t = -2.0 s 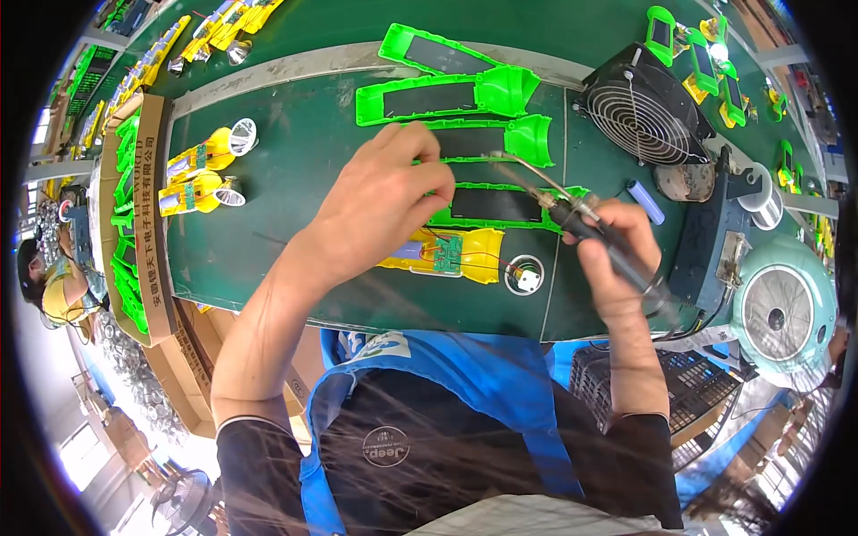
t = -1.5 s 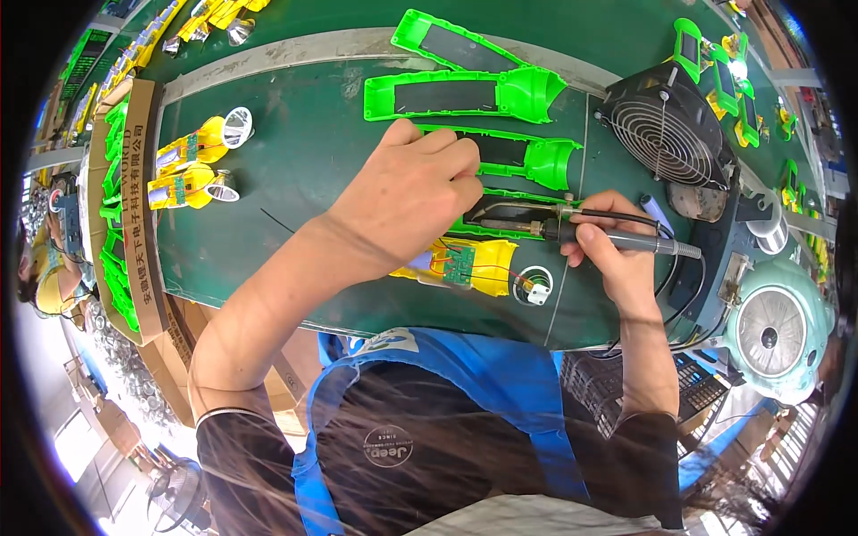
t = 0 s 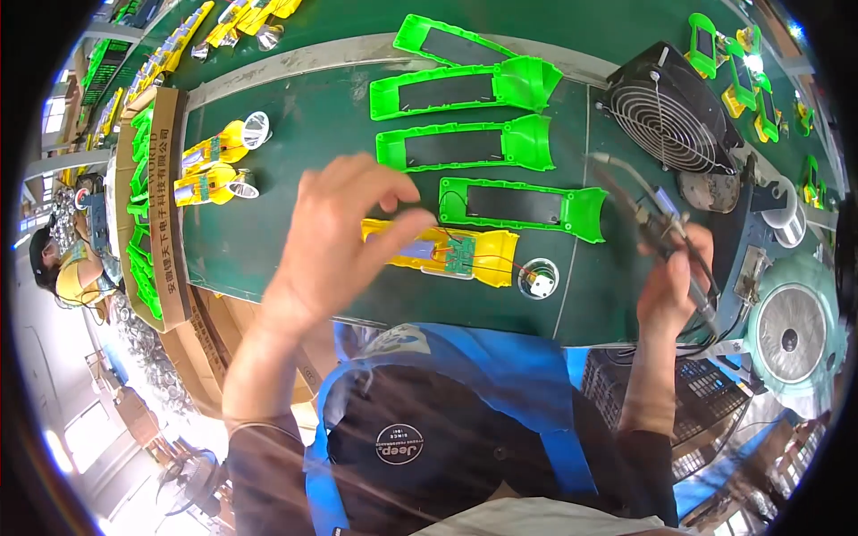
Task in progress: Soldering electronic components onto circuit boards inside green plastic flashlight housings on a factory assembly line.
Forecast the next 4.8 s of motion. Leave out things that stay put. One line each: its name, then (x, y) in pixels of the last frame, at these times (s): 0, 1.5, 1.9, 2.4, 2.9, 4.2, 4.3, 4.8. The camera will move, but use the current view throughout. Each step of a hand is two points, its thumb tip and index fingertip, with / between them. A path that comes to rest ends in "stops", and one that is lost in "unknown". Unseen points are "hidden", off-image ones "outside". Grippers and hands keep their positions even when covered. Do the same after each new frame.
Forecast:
soldering iron with solder feed tube: (668, 241) (623, 245) (659, 258) (609, 278) (639, 253) (582, 275) (584, 275) (589, 279)
green flashlight housing with solar panel: (519, 209) (514, 228) (521, 227) (520, 229) (489, 223) stops
left hand: (416, 221)/(405, 204) (494, 223)/(487, 229) (499, 224)/(493, 231) (499, 226)/(494, 232) (361, 302)/(362, 286) (443, 271)/(444, 273) stops
right hand: (678, 257)/(674, 223) (608, 241)/(612, 228) (668, 267)/(660, 243) (605, 304)/(621, 267) (648, 262)/(646, 238) (581, 268)/(580, 257) (581, 270)/(580, 255) (591, 272)/(589, 258)

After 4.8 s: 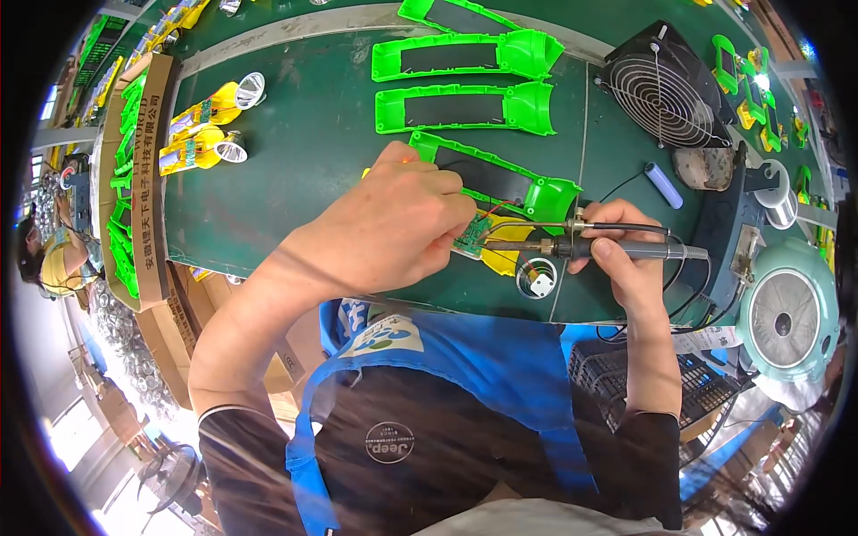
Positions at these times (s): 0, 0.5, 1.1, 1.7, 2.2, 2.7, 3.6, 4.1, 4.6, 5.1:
soldering iron with solder feed tube: (590, 248) (596, 247) (643, 205) (582, 150) (578, 199) (575, 194) (663, 258) (606, 256) (594, 252) (589, 257)
green flashlight housing with solar panel: (493, 177) (493, 177) (493, 177) (453, 199) outside outside outside outside hidden hidden
yellow flashlight housing with circuit board: (476, 233) (476, 233) (476, 233) (451, 239) outside outside stops
green flashlight housing with solar panel: (461, 109) (461, 109) (461, 109) (480, 119) (517, 155) (517, 166) (499, 128) stops
yellow flashlight housing with circuit board: hidden hidden hidden outside outside outside (488, 186) stops
left hand: (441, 236)/(440, 234) (442, 233)/(439, 233) (445, 232)/(443, 227) (391, 248)/(397, 215) outside outside (450, 160)/(470, 129) (475, 154)/(468, 142) (465, 193)/(468, 187) (461, 188)/(465, 184)
right hand: (592, 239)/(588, 227) (600, 241)/(594, 227) (646, 228)/(646, 187) (554, 149)/(582, 125) (543, 213)/(573, 186) (548, 209)/(570, 183) (661, 284)/(672, 256) (620, 259)/(617, 242) (600, 251)/(601, 244) (591, 255)/(597, 247)

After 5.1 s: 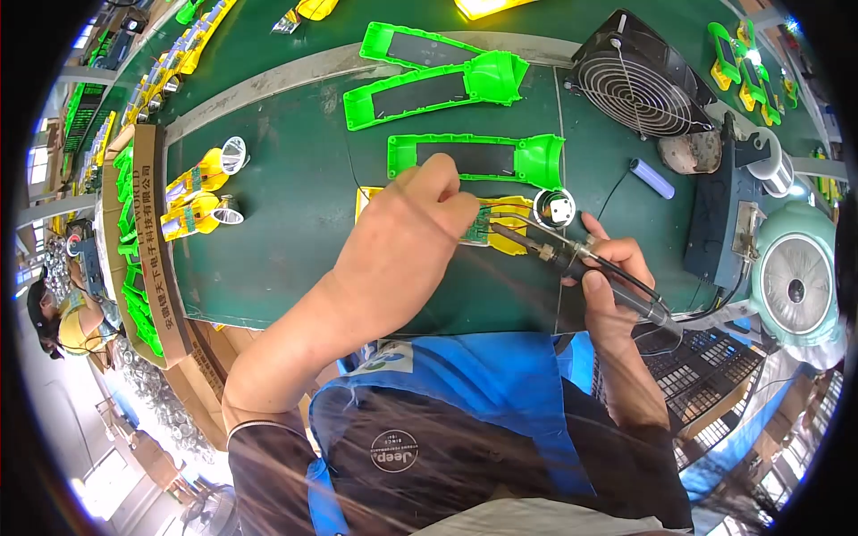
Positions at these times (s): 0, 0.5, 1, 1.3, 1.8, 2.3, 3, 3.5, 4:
soldering iron with solder feed tube: (585, 269) (584, 273) (579, 272) (579, 281) (579, 275) (584, 270) (636, 230) (643, 216) (571, 200)
left hand: (449, 223)/(451, 219) (448, 229)/(453, 222) (453, 221)/(453, 218) (451, 222)/(450, 219) (449, 221)/(450, 219) (449, 222)/(448, 219) (447, 221)/(451, 215) (533, 240)/(551, 224) (429, 178)/(430, 176)
right hand: (586, 269)/(592, 258) (581, 271)/(587, 257) (572, 273)/(585, 261) (567, 285)/(585, 267) (568, 278)/(583, 261) (583, 279)/(592, 261) (639, 243)/(649, 219) (643, 230)/(652, 204) (536, 198)/(551, 168)

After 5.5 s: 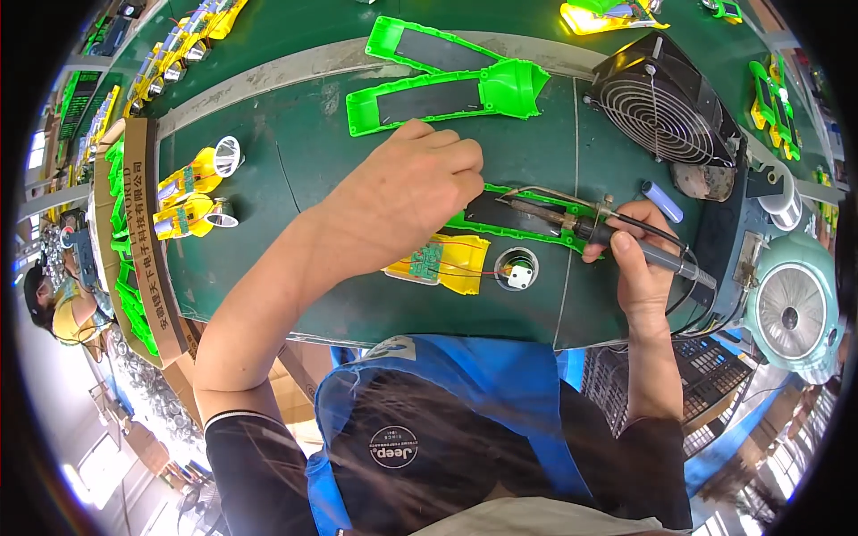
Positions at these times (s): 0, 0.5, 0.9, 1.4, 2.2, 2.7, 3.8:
soldering iron with solder feed tube: (613, 237) (624, 245) (653, 237) (576, 216) (613, 252) (643, 259) (618, 276)
green flashlight housing with solar panel: (520, 217) (517, 214) (526, 217) (498, 230) (501, 231) (503, 236) (475, 227)
left hand: (448, 202)/(456, 196) (443, 203)/(449, 195) (448, 248)/(460, 237) (487, 246)/(496, 238) (480, 241)/(483, 237) (474, 242)/(478, 236) (419, 278)/(431, 275)
right hand: (615, 230)/(611, 218) (628, 244)/(625, 228) (665, 247)/(658, 219) (588, 226)/(579, 195) (599, 245)/(604, 232) (653, 278)/(651, 244) (626, 278)/(617, 253)

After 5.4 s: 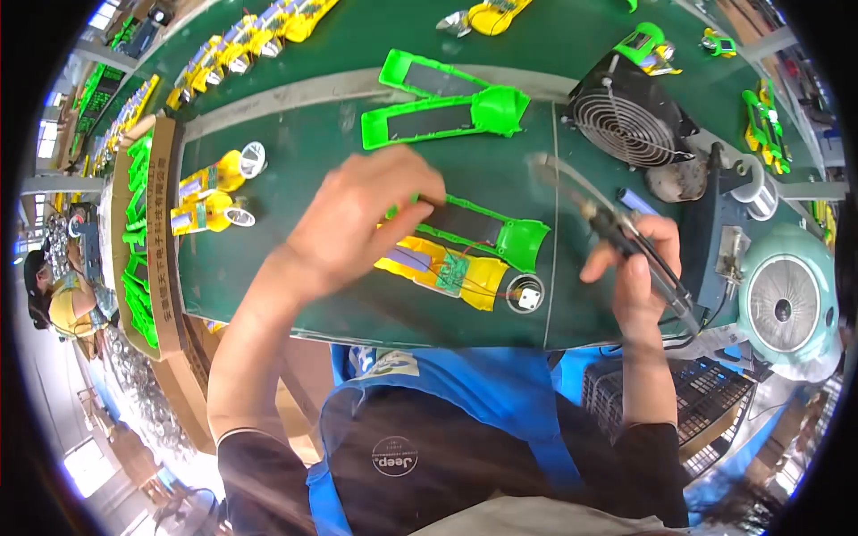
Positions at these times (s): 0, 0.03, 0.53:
soldering iron with solder feed tube: (626, 244) (626, 231) (517, 152)
green flashlight housing with solar panel: (472, 225) (472, 225) (426, 257)
yellow flashlight housing with circuit board: (440, 269) (440, 269) (430, 290)
left hand: (432, 227)/(430, 215) (435, 206)/(430, 189) (381, 297)/(377, 266)
right hand: (623, 260)/(619, 230) (628, 252)/(627, 217) (510, 145)/(496, 122)

